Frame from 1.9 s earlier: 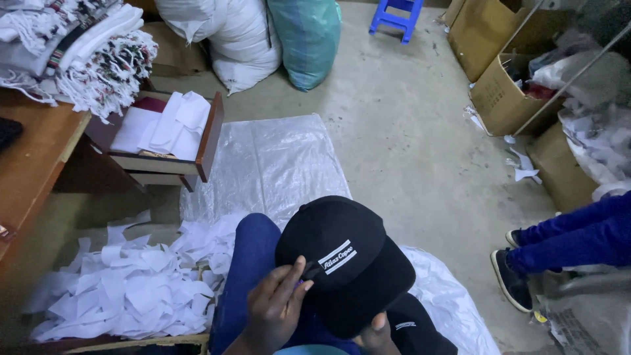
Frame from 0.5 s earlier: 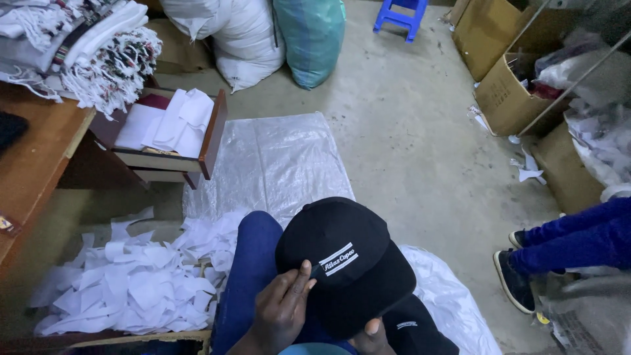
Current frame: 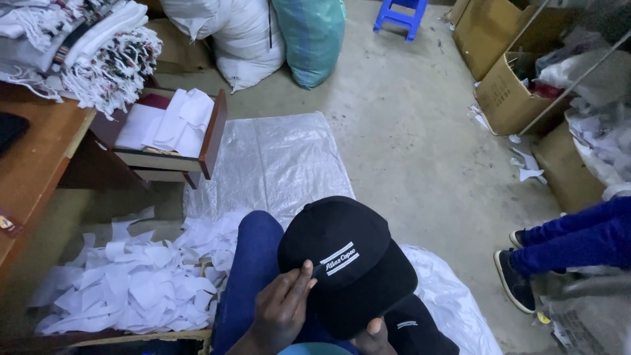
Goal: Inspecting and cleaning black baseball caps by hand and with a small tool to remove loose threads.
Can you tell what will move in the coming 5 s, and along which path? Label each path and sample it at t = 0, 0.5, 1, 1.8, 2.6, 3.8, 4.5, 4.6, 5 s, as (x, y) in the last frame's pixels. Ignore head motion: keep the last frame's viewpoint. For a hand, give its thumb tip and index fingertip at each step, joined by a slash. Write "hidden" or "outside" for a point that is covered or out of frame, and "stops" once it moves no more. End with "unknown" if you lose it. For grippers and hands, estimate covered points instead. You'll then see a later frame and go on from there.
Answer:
left hand: (311, 284)/(308, 262) (311, 288)/(308, 264) (298, 283)/(313, 260) (295, 286)/(311, 260) (298, 283)/(312, 260) (298, 278)/(312, 259) stops

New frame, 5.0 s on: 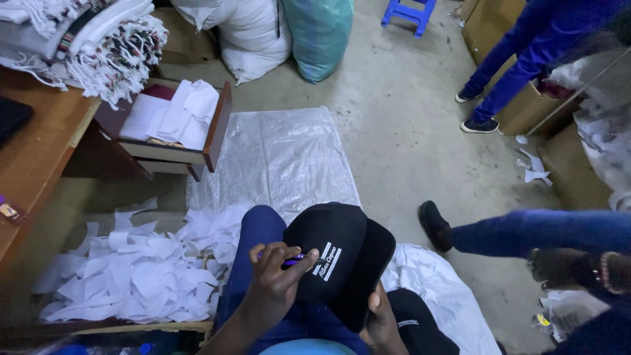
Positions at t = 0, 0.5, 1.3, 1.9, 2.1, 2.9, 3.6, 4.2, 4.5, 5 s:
black baseball cap with white logo: (338, 263) (336, 264) (327, 259) (319, 233) (321, 233) (335, 244) (28, 175) (2, 111) stops
black baseball cap with white logo: hidden hidden hidden hidden hidden hidden (329, 238) (328, 253) (319, 245) (332, 232)
purple thread snips: (291, 260) (289, 257) (294, 319) (303, 308) (262, 302) (203, 258) (148, 216) (124, 178) (288, 271) (290, 266)
left hand: (300, 271)/(316, 253) (301, 269)/(313, 250) (310, 319)/(321, 318) (331, 297)/(325, 263) (284, 274)/(285, 259) (306, 288)/(313, 266) (125, 207)/(117, 184) (131, 176)/(131, 177) (300, 279)/(304, 257) (309, 256)/(312, 248)
right hand: (370, 296)/(352, 257) (369, 295)/(351, 254) (364, 293)/(346, 261) (330, 279)/(325, 278) (361, 238)/(364, 230) (333, 272)/(314, 252) (338, 263)/(320, 248) (342, 301)/(338, 266) (344, 269)/(336, 258) (340, 257)/(343, 242)

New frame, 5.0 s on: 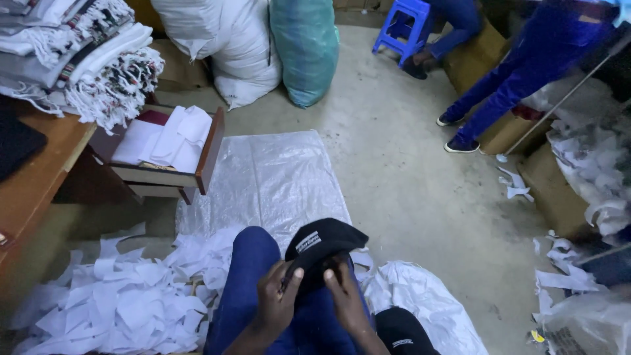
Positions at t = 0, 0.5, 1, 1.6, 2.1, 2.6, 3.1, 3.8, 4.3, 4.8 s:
black baseball cap with white logo: (323, 250) (316, 267) (307, 242) (299, 251) (317, 250) (314, 275) (314, 287) stops
purple thread snips: (284, 284) (254, 279) hidden hidden (290, 312) (305, 309) (291, 294) (298, 300) (296, 296) (293, 295)
left hand: (302, 274)/(304, 266) (277, 271)/(279, 272) (291, 277)/(287, 265) (269, 278)/(265, 276) (301, 297)/(298, 281) (317, 322)/(322, 289) (287, 308)/(288, 281) (292, 315)/(294, 289) (293, 312)/(292, 285) (286, 308)/(289, 285)
right hand: (331, 275)/(333, 260) (335, 287)/(336, 293) (332, 292)/(330, 263) (329, 263)/(312, 260) (346, 276)/(328, 255) (345, 300)/(323, 283) (353, 296)/(331, 276) (360, 295)/(336, 276) (358, 292)/(332, 272) (357, 290)/(333, 271)

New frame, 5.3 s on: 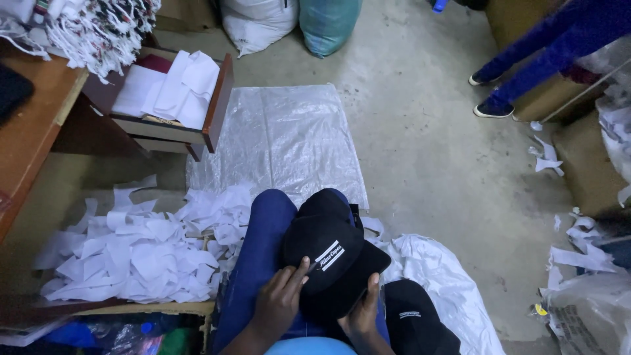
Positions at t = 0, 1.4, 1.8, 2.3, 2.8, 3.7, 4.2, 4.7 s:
left hand: (301, 279)/(306, 258) (306, 283)/(312, 266) (305, 284)/(313, 268) (305, 282)/(311, 268) (303, 282)/(313, 270) (307, 287)/(310, 266) (313, 284)/(312, 260) (312, 284)/(314, 258)
right hand: (374, 276)/(352, 251) (366, 277)/(350, 261) (360, 275)/(345, 259) (358, 278)/(344, 259) (356, 280)/(347, 259) (349, 298)/(340, 265) (325, 321)/(345, 265) (329, 319)/(345, 264)

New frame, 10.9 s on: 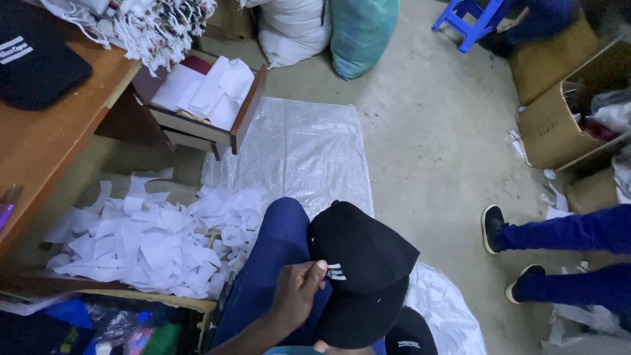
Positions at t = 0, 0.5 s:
left hand: (322, 264)/(322, 290) (311, 270)/(313, 285)

